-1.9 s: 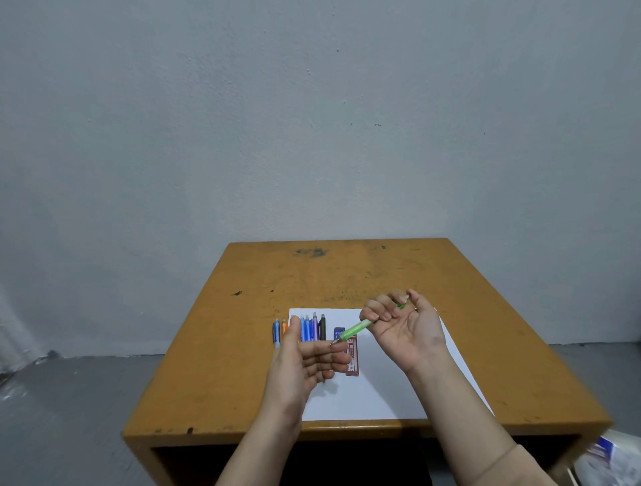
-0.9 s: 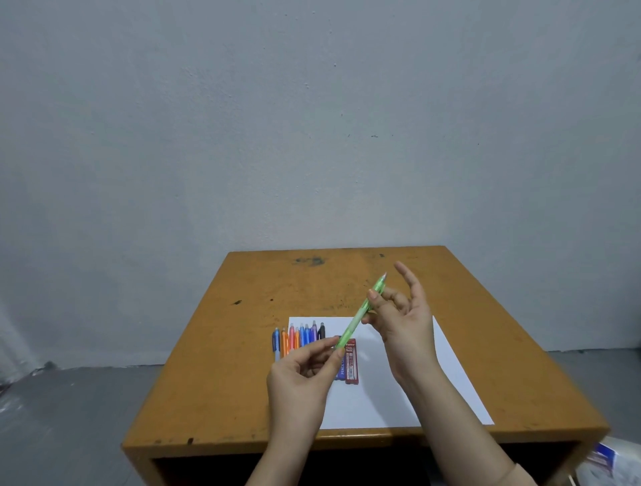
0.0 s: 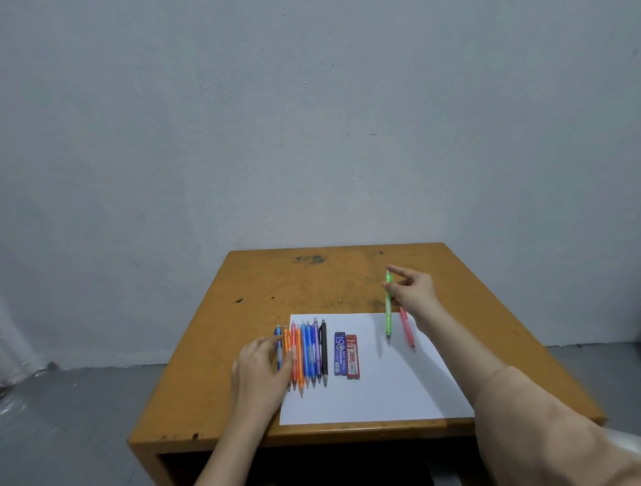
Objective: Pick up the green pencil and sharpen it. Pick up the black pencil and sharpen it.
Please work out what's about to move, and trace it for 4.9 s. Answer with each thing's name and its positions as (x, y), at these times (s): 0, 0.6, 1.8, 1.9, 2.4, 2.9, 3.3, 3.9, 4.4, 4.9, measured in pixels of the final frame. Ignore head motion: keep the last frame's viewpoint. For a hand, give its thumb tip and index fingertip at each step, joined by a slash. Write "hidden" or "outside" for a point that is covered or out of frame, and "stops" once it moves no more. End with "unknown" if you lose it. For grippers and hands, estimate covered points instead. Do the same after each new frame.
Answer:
green mechanical pencil: (389, 306) (412, 323) (406, 321) stops
black mechanical pencil: (324, 352) (324, 352) (324, 352) (324, 352) (324, 352) (323, 351) (322, 338) (325, 338) (332, 344) (328, 343)
small pencil end cap: (324, 321) (324, 321) (324, 321) (324, 321) (324, 312) (325, 304) (325, 297) (343, 302) (363, 320) (360, 326)
left hand: (293, 344)/(279, 328) (271, 346)/(258, 336) (277, 351)/(261, 335) (277, 350)/(261, 335) (276, 349)/(261, 335) (273, 349)/(260, 334) (272, 347)/(260, 335) (325, 349)/(321, 323) (328, 356)/(325, 343) (319, 352)/(317, 339)
right hand: (384, 285)/(387, 265) (405, 302)/(404, 297) (361, 305)/(353, 299) (345, 310)/(337, 303) (314, 334)/(321, 311) (316, 337)/(323, 316) (320, 317)/(322, 297) (332, 320)/(340, 298) (355, 325)/(360, 315) (359, 325)/(355, 321)

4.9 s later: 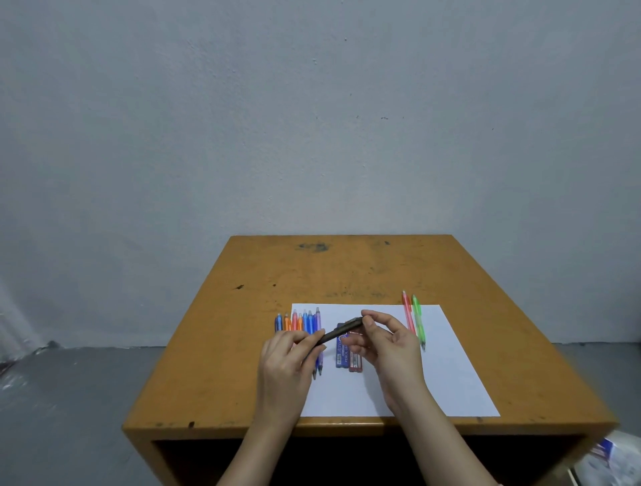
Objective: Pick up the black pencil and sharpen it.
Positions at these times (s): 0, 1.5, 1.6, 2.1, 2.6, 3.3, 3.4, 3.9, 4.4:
tiny white pencil eraser: hidden (359, 310) (360, 310) (355, 311) (355, 311) (369, 318) stops
left hand: (321, 344)/(319, 330) (314, 343)/(312, 331) (314, 342)/(312, 331) (311, 347)/(310, 332) (310, 348)/(308, 333) (311, 347)/(309, 333) (311, 347)/(309, 333) (316, 341)/(312, 332) (334, 351)/(328, 342)
right hand: (364, 318)/(360, 313) (368, 312)/(358, 307) (369, 313)/(359, 306) (355, 311)/(351, 305) (354, 311)/(354, 310) (378, 313)/(372, 316) (378, 314)/(372, 317) (372, 306)/(367, 294) (348, 326)/(363, 309)

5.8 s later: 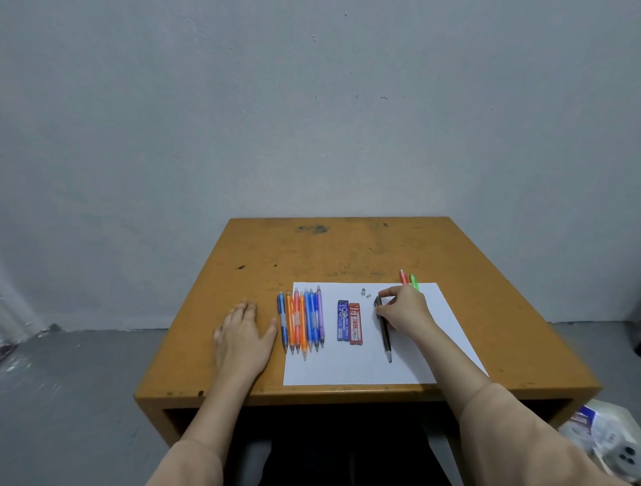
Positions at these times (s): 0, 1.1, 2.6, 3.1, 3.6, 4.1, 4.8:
blue pencil lead case: (343, 321) (343, 319) (348, 307) (340, 310) (338, 316) stops
left hand: (276, 312)/(250, 296) (278, 314)/(254, 298) (282, 311)/(271, 300) (343, 322)/(330, 304) (333, 327)/(325, 311) (335, 326)/(327, 310) (324, 326)/(323, 311)
right hand: (379, 303)/(378, 293) (336, 330)/(337, 291) (354, 286)/(350, 276) (357, 297)/(357, 289) (356, 314)/(358, 295) (363, 319)/(362, 299) (369, 320)/(355, 304)

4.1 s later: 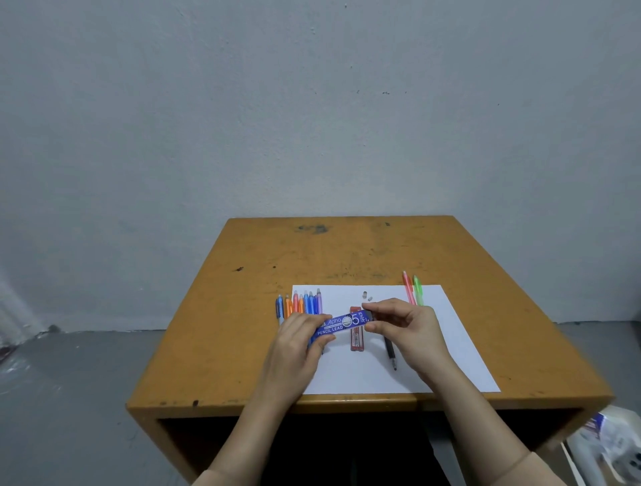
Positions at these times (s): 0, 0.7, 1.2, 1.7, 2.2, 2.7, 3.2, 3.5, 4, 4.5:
blue pencil lead case: (342, 323) (341, 324) (339, 321) (354, 306) (354, 286) (353, 290) (354, 286) (356, 286) stops
left hand: (335, 333)/(327, 315) (324, 332)/(323, 316) (326, 327)/(324, 313) (347, 336)/(338, 310) (298, 289)/(334, 294) (296, 288)/(344, 300) (299, 282)/(345, 299) (300, 283)/(348, 299) (316, 287)/(348, 299) (335, 295)/(331, 294)
right hand: (365, 325)/(363, 305) (370, 325)/(356, 308) (375, 313)/(357, 306) (355, 307)/(352, 293) (382, 294)/(350, 264) (383, 291)/(351, 271) (392, 281)/(354, 264) (392, 281)/(352, 266) (393, 290)/(351, 272) (391, 283)/(354, 267)

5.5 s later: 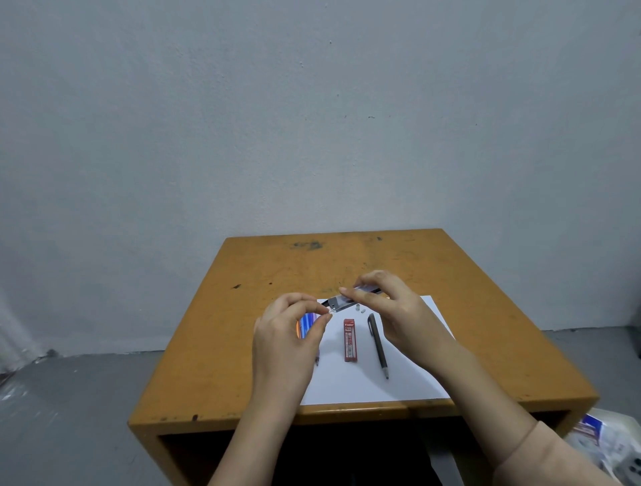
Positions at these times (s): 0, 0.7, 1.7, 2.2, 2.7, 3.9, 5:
blue pencil lead case: (350, 298) (370, 297) (368, 302) (372, 312) (372, 292) (333, 334) (333, 337)
left hand: (328, 313)/(329, 313) (306, 329)/(304, 324) (294, 349)/(292, 347) (293, 348)/(290, 346) (292, 350)/(290, 347) (288, 346)/(285, 343) (288, 347)/(284, 343)
right hand: (378, 304)/(344, 285) (401, 306)/(367, 284) (362, 315)/(363, 273) (360, 323)/(361, 291) (364, 304)/(367, 269) (331, 318)/(329, 299) (364, 311)/(357, 297)

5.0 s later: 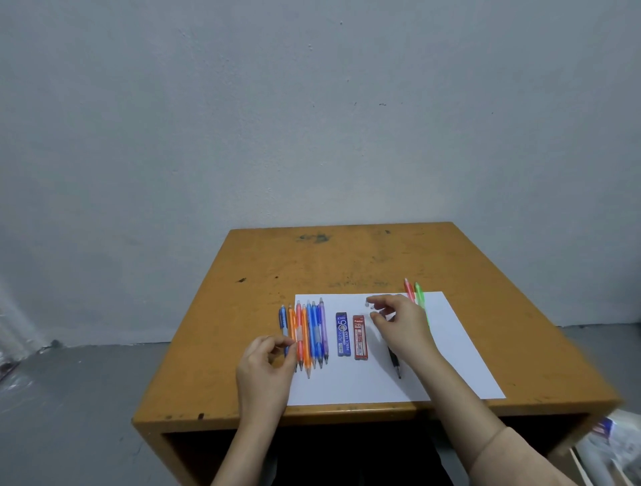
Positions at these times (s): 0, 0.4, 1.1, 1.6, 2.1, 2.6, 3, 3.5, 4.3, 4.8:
black mechanical pencil: (394, 359) (391, 343) (383, 315) (391, 317) (383, 324) (382, 327) (379, 330) stops
thin pencil lead: hidden hidden (325, 322) (328, 323) (331, 325) (331, 328) stops
left hand: (297, 344)/(293, 340) (296, 345)/(294, 343) (309, 335)/(306, 330) (306, 331)/(305, 329) (309, 333)/(305, 328) (312, 334)/(306, 329) (312, 336)/(308, 330) stops
right hand: (376, 308)/(368, 293) (380, 323)/(385, 309) (375, 313)/(370, 298) (359, 310)/(351, 302) (353, 319)/(342, 316) (350, 323)/(341, 320) (350, 326)/(340, 322) (349, 327)/(340, 321) (352, 328)/(347, 321) (351, 328)/(347, 320)

